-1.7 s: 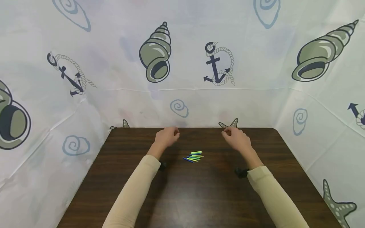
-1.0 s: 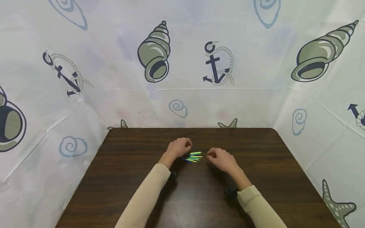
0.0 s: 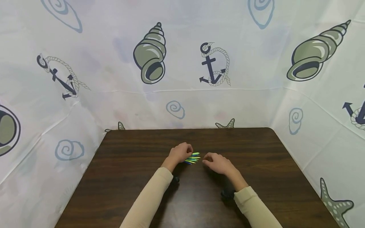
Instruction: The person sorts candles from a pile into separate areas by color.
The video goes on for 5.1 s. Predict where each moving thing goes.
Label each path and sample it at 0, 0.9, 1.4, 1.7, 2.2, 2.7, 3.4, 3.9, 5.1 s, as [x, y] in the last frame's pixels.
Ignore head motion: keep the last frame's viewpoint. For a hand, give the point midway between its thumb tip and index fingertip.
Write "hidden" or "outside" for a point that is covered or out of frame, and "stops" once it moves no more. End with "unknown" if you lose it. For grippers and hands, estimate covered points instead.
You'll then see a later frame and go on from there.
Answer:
yellow candle: [195, 153] [194, 152] [191, 152] [189, 151] [186, 151] [182, 151] [181, 151] [180, 150] [180, 147]
left hand: [187, 153] [186, 153] [183, 152] [180, 151] [176, 151] [173, 152] [171, 152] [170, 151] [171, 149]
right hand: [199, 160] [199, 163] [198, 160] [197, 160] [196, 160] [194, 159] [193, 155] [190, 154] [190, 155]

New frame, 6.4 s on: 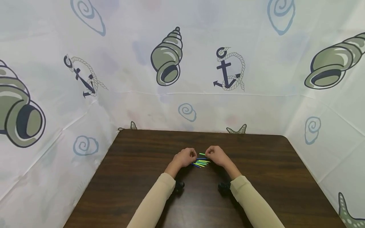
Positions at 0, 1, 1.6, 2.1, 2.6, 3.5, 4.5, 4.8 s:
blue candle: [202, 158] [202, 158] [202, 158] [202, 158] [202, 158] [201, 158] [210, 155] [216, 155]
right hand: [201, 154] [200, 150] [200, 149] [200, 149] [201, 149] [199, 157] [207, 156] [214, 155]

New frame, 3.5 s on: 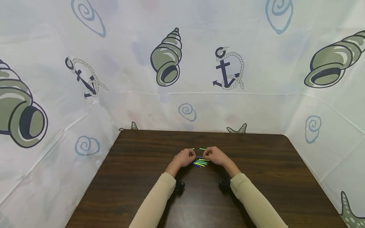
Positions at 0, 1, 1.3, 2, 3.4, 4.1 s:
blue candle: [201, 158] [210, 155] [217, 155] [220, 154] stops
left hand: [191, 157] [194, 156] [197, 157] [202, 159] [200, 158] [196, 157]
right hand: [199, 157] [208, 155] [214, 155] [218, 155] stops

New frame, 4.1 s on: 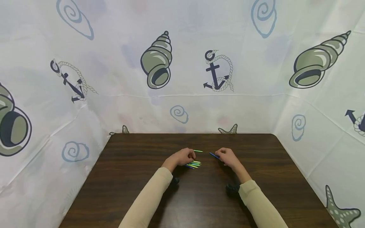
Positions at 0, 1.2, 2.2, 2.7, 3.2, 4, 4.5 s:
yellow candle: [197, 161] [197, 159] [186, 152] [185, 151] stops
left hand: [189, 158] [188, 159] [178, 154] [177, 153] [177, 152] [176, 153] [183, 157]
right hand: [211, 153] [199, 155] [193, 158] [191, 161] stops

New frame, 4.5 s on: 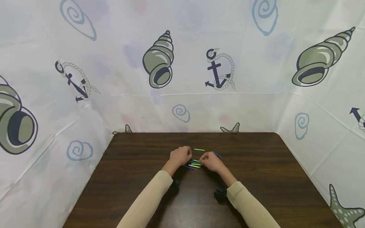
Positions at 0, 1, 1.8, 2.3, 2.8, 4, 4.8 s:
green candle: [197, 161] [200, 156] [199, 155] [198, 153] stops
left hand: [186, 155] [190, 163] stops
right hand: [195, 161] [198, 157] [198, 155] [196, 153] [196, 152] [193, 154] [191, 161]

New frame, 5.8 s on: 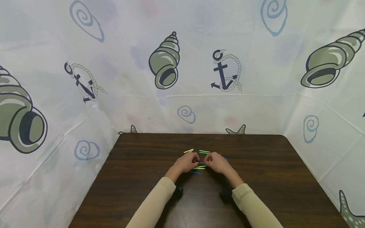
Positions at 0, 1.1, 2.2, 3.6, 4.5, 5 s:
blue candle: [202, 163] [222, 156] [222, 156] [221, 158] hidden hidden
green candle: [201, 167] [201, 167] [201, 167] [198, 164] [203, 153] [203, 153]
right hand: [200, 163] [222, 156] [220, 155] [196, 165] [203, 151] [202, 150]

